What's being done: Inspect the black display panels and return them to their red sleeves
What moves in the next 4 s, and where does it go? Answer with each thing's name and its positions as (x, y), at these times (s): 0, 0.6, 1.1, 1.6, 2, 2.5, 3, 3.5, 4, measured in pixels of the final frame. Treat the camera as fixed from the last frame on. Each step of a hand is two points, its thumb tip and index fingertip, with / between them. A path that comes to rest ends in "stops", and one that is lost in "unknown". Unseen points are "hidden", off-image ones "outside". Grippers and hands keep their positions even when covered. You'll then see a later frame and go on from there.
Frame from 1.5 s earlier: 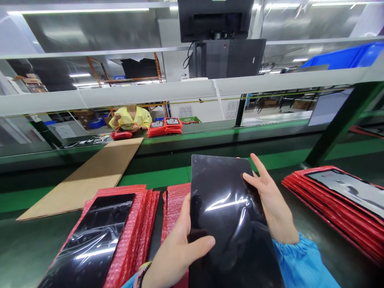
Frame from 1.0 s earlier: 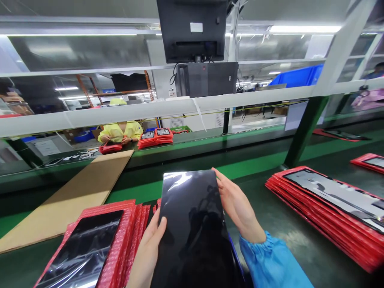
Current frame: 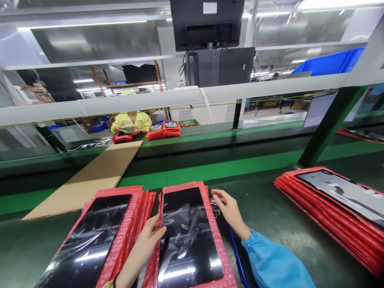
black display panel with film: (187, 234) (188, 234) (186, 232) (119, 241) (88, 244) (95, 239) (79, 240) stops
red bubble-wrap sleeve: (217, 232) (216, 241) (216, 238) (155, 240) (119, 241) (112, 240) stops
black display panel with film: hidden hidden hidden (187, 225) (185, 226) (186, 227) (190, 219) (192, 208) (173, 187)
left hand: (167, 224)/(164, 215) (161, 219)/(161, 211) (170, 212)/(165, 201) (113, 220)/(116, 200) (87, 214)/(95, 209) (117, 206)/(117, 197) outside/(176, 282) (156, 199)/(158, 205) (128, 191)/(131, 185)
right hand: (212, 196)/(210, 194) (202, 212)/(201, 208) (204, 210)/(202, 205) (200, 219)/(212, 226) (202, 223)/(210, 227) (197, 221)/(198, 216) (210, 201)/(202, 190) (217, 189)/(211, 174) (219, 187)/(196, 179)

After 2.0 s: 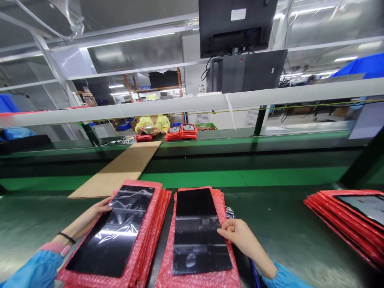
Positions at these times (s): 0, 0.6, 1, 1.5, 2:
black display panel with film: (199, 229) (201, 231) (208, 222) (211, 211) (193, 188)
left hand: (116, 201)/(122, 197) (139, 198)/(140, 190) (181, 286)/(194, 279) (178, 196)/(179, 203) (153, 185)/(156, 180)
right hand: (217, 229)/(225, 235) (213, 226)/(214, 221) (229, 208)/(220, 196) (239, 197)/(231, 181) (242, 195)/(217, 183)

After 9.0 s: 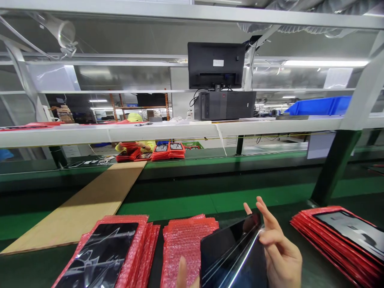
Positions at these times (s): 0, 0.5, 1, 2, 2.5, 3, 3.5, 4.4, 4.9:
black display panel with film: (234, 260) (222, 268) (225, 280) (230, 287) outside (193, 287) outside (197, 285) outside
red bubble-wrap sleeve: (183, 248) (183, 248) (183, 248) (183, 248) (183, 248) (183, 248) (183, 248) (223, 267) outside
right hand: (263, 233)/(262, 248) (254, 223)/(261, 238) (255, 218)/(253, 228) (237, 218)/(238, 212) (233, 213)/(231, 207) (221, 231)/(219, 227) outside/(216, 276) outside/(217, 272) (222, 278)/(224, 286)

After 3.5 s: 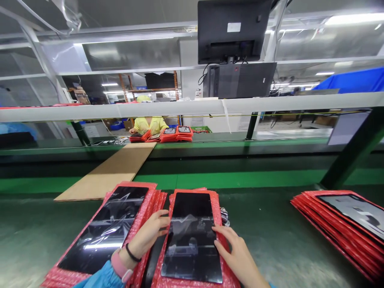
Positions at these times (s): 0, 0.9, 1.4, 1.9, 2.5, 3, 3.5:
black display panel with film: (192, 234) (193, 230) (122, 220) (107, 226) (101, 226) stops
red bubble-wrap sleeve: (217, 220) (217, 220) (155, 230) (133, 230) (131, 228) stops
black display panel with film: hidden hidden (192, 235) (190, 234) (195, 237) (205, 228) (206, 221)
right hand: (217, 241)/(211, 230) (217, 243)/(213, 228) (216, 232)/(218, 238) (206, 228)/(213, 237) (211, 227)/(218, 226) (227, 219)/(222, 209) (230, 212)/(230, 205)

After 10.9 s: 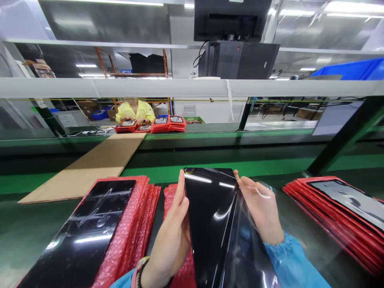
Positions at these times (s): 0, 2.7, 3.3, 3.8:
black display panel with film: (219, 232) (227, 231) (194, 234) (190, 232)
left hand: (184, 194)/(180, 175) (194, 212)/(184, 180) (179, 203)/(176, 196) (179, 205)/(175, 198)
right hand: (248, 185)/(260, 193) (237, 180)/(238, 173) (229, 190)/(227, 187) (219, 198)/(217, 193)

